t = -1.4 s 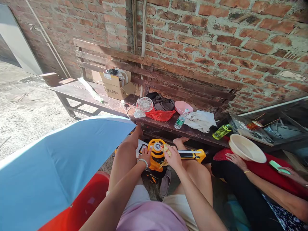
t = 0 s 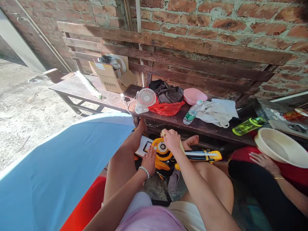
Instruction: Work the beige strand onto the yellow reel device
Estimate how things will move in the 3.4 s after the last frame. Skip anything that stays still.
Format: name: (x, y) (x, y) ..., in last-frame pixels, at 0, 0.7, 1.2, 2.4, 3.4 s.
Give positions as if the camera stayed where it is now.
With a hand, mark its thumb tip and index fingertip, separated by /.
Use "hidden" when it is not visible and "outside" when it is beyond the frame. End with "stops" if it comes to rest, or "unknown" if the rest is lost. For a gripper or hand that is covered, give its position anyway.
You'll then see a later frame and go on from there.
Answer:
beige patterned cloth: (177, 140) (178, 154) (169, 138) (186, 154) (227, 159)
right hand: (165, 139)/(163, 133) (162, 157)/(159, 152) (160, 146)/(161, 140) (183, 160)/(182, 155) (234, 153)/(236, 153)

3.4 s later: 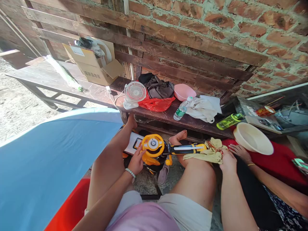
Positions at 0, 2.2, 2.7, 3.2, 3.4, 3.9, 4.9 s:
beige patterned cloth: (212, 151) hidden (199, 149) (189, 146) (187, 142) (203, 126) (190, 139)

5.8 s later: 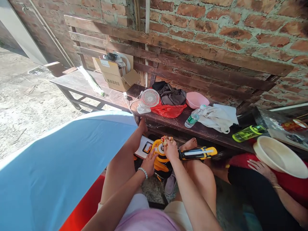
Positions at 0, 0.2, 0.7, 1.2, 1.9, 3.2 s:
beige patterned cloth: (167, 141) (165, 148) (159, 139) (156, 158) (160, 140) (158, 157)
left hand: (153, 167)/(159, 155) (153, 167)/(158, 155) (147, 153)/(152, 152) unknown
right hand: (166, 147)/(167, 141) (165, 155)/(167, 148) (158, 148)/(155, 139) (158, 165)/(154, 163) (159, 146)/(158, 139) (159, 166)/(155, 162)

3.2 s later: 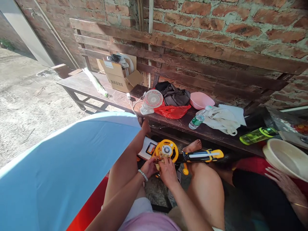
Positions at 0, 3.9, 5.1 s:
small white desk fan: (153, 100) (171, 105) (171, 105)
left hand: (155, 158)/(160, 158) (164, 104)/(158, 97) (164, 109)/(162, 104)
right hand: (162, 169)/(159, 164) (165, 162)/(162, 153) (165, 162)/(162, 153)

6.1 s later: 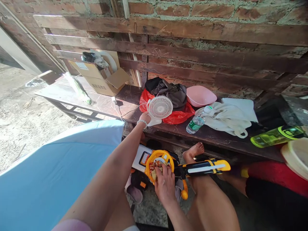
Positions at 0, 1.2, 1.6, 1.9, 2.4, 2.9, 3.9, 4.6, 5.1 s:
beige patterned cloth: (156, 169) (152, 164) (156, 171) (159, 152) (165, 170) (167, 173) (156, 155) (168, 165) (166, 177)
yellow and black toy excavator: (162, 172) (163, 174) (162, 175) (161, 173) (162, 174) (162, 179) (162, 176) (161, 177) (163, 177)
left hand: (150, 115)/(151, 113) (150, 182)/(150, 167) (151, 182)/(152, 172) (154, 186)/(155, 178) (152, 179)/(153, 171) (152, 180)/(154, 171) (144, 175)/(149, 168) stops
right hand: (159, 179)/(155, 168) (152, 174)/(149, 168) (159, 179)/(155, 171) (158, 157)/(156, 149) (165, 179)/(165, 171) (164, 183)/(164, 173) (151, 166)/(150, 158) (167, 175)/(163, 163) (162, 187)/(163, 179)

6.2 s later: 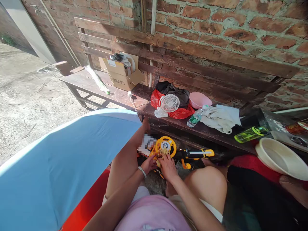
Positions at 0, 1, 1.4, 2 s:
beige patterned cloth: (162, 155) (169, 156) (174, 138) (171, 153)
right hand: (163, 164)/(158, 159) (169, 163)/(169, 155) (170, 147)/(168, 137) (169, 159)/(173, 150)

